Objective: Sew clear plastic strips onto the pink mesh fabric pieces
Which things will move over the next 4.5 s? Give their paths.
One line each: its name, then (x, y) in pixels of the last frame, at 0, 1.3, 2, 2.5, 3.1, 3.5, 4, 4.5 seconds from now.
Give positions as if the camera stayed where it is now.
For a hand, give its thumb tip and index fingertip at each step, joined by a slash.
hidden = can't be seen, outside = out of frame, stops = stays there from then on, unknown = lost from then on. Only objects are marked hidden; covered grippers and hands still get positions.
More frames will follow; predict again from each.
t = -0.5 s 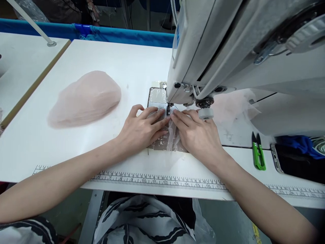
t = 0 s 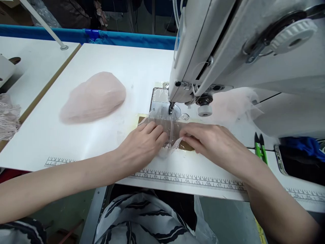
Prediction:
sheer pink mesh fabric piece: (169, 130) (176, 114) (175, 116) (171, 133) (170, 127) (170, 126) (170, 119) (170, 120)
left hand: (152, 140)/(157, 142) (167, 117)/(165, 115) (172, 123)/(159, 125) (168, 143)/(161, 141) (160, 143)/(171, 136) (160, 138)/(171, 131) (162, 126)/(173, 119) (163, 130)/(172, 126)
right hand: (187, 134)/(184, 142) (189, 109)/(186, 115) (186, 112)/(187, 121) (182, 134)/(182, 142) (181, 135)/(176, 140) (182, 130)/(176, 135) (180, 122)/(175, 125) (179, 127)/(174, 130)

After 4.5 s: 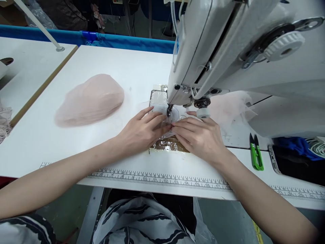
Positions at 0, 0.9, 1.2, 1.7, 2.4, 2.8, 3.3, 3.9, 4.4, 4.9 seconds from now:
sheer pink mesh fabric piece: (168, 122) (168, 122) (168, 121) (168, 118) (168, 116) (168, 115) (168, 113) (168, 111) (165, 128) (168, 131)
left hand: (161, 132)/(170, 128) (161, 133)/(169, 127) (160, 134)/(169, 127) (160, 130)/(170, 123) (160, 127)/(169, 123) (160, 125)/(169, 120) (160, 121)/(168, 117) (163, 124)/(167, 113) (162, 122)/(163, 120) (165, 129)/(169, 120)
right hand: (177, 129)/(173, 132) (177, 130)/(173, 133) (177, 131)/(173, 133) (177, 127)/(173, 130) (177, 125)/(172, 126) (178, 123)/(174, 124) (179, 120)/(174, 121) (180, 119)/(174, 119) (179, 127)/(167, 128) (182, 128)/(173, 125)

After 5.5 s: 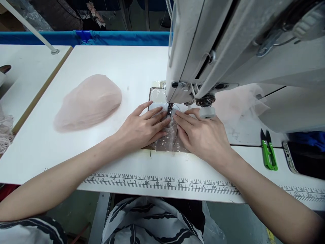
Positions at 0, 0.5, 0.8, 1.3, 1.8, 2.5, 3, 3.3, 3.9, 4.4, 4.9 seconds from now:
sheer pink mesh fabric piece: (171, 130) (171, 130) (171, 130) (170, 129) (166, 128) (169, 129) (169, 129) (169, 127) (168, 122) (168, 117) (168, 115)
left hand: (166, 132)/(170, 120) (167, 131)/(171, 119) (167, 131)/(170, 118) (167, 153)/(168, 132) (166, 148)/(165, 135) (163, 133)/(168, 124) (163, 132)/(168, 122) (161, 130)/(168, 124) (161, 133)/(169, 127) (161, 129)/(169, 124) (163, 131)/(168, 123)
right hand: (182, 124)/(176, 115) (182, 124)/(175, 115) (182, 124)/(176, 115) (183, 127)/(175, 124) (169, 146)/(173, 131) (177, 135)/(171, 138) (178, 134)/(172, 137) (178, 132)/(172, 134) (177, 132)/(171, 130) (177, 129)/(170, 127) (178, 128)/(171, 125)

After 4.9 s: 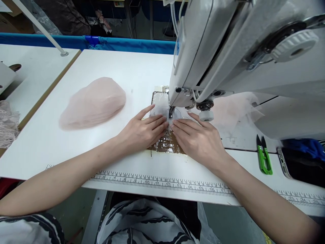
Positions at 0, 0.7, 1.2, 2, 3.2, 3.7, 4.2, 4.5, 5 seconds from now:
sheer pink mesh fabric piece: (169, 117) (168, 113) (169, 111) (177, 114) hidden hidden hidden hidden hidden
sheer pink mesh fabric piece: hidden hidden hidden (140, 119) (154, 136) (154, 137) (156, 140) stops
left hand: (164, 132)/(169, 125) (166, 132)/(168, 121) (166, 126)/(168, 116) (165, 142)/(174, 138) (156, 132)/(162, 133) (166, 135)/(160, 136) (167, 135)/(168, 132) (169, 136)/(167, 133) (166, 136)/(165, 136)
right hand: (178, 130)/(172, 127) (178, 129)/(172, 124) (176, 125)/(173, 120) (185, 123)/(178, 119) (169, 137)/(170, 132) (168, 135)/(169, 137) (172, 134)/(169, 132) (174, 135)/(170, 137) (174, 138)/(170, 138)

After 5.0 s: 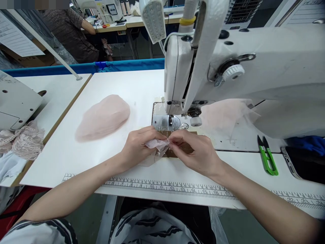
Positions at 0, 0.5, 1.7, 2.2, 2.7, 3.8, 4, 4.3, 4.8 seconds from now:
sheer pink mesh fabric piece: (157, 147) (159, 149) (167, 140) (168, 143) (168, 142) (170, 131) stops
left hand: (166, 141)/(165, 141) (169, 147)/(170, 141) (167, 144)/(174, 136) (167, 138)/(173, 132) (167, 138)/(174, 131) (161, 131)/(163, 137) (171, 137)/(161, 143) (170, 146)/(169, 143) (165, 146)/(173, 139)
right hand: (173, 143)/(169, 143) (175, 149)/(168, 153) (179, 131)/(172, 129) (183, 134)/(175, 128) (184, 133)/(175, 128) (181, 130)/(175, 129) (182, 130)/(175, 129) (181, 138)/(178, 143) (178, 139)/(176, 141)

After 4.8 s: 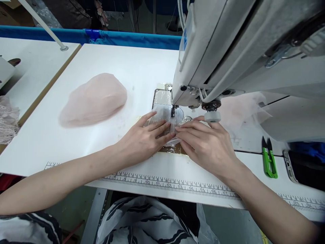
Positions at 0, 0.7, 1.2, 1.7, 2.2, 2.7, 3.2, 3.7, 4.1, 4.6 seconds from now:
sheer pink mesh fabric piece: (171, 125) (170, 118) (170, 117) (170, 114) (171, 112) (167, 128) (168, 131) (173, 129) stops
left hand: (165, 140)/(174, 133) (164, 129)/(173, 124) (164, 130)/(173, 126) (164, 125)/(174, 122) (165, 124)/(173, 120) (165, 123)/(163, 122) (160, 120)/(169, 118) (162, 129)/(174, 121) (169, 133)/(174, 121) (170, 132)/(175, 122)
right hand: (182, 133)/(178, 135) (180, 126)/(176, 127) (181, 126)/(177, 127) (181, 122)/(177, 122) unknown

